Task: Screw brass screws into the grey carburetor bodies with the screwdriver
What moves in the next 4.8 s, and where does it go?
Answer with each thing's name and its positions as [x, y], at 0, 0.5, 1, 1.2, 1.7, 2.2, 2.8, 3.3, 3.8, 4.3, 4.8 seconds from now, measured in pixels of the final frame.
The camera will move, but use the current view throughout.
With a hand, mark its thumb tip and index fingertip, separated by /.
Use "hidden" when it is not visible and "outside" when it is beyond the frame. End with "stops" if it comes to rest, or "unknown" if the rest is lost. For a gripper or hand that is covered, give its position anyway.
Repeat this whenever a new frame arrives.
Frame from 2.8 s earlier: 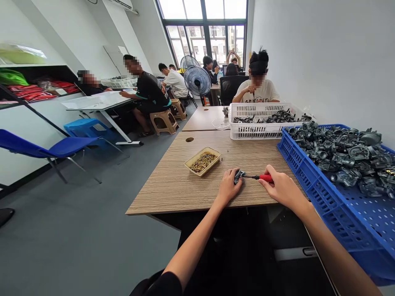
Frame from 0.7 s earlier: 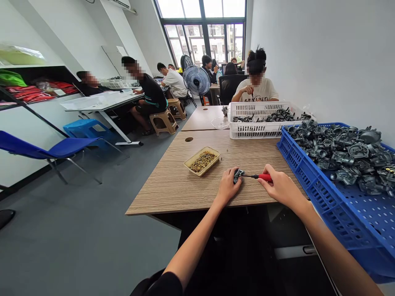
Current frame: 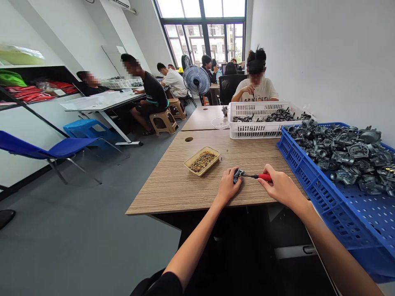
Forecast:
right hand: [260, 179]/[265, 178] [260, 179]/[264, 178] [260, 179]/[265, 178] [260, 179]/[265, 178] [260, 179]/[265, 178] [259, 179]/[265, 178] [259, 180]/[264, 179] [259, 180]/[264, 179] [260, 179]/[264, 179] [262, 176]/[265, 176] [264, 171]/[268, 173]

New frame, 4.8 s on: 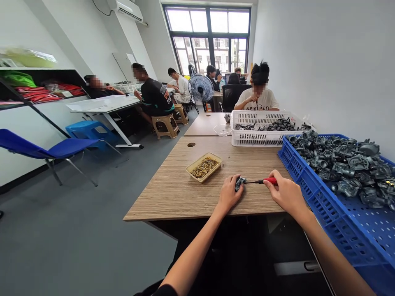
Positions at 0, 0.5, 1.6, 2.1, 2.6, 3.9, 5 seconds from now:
grey carburetor body: [239, 183] [238, 182] [245, 187] outside hidden hidden hidden
left hand: [241, 184]/[241, 176] [241, 182]/[240, 176] [229, 177]/[232, 175] [233, 180]/[235, 178] [234, 182]/[237, 180] [237, 185]/[237, 183] [238, 184]/[236, 181]
right hand: [267, 180]/[270, 182] [268, 180]/[267, 175] [249, 198]/[249, 178] outside unknown

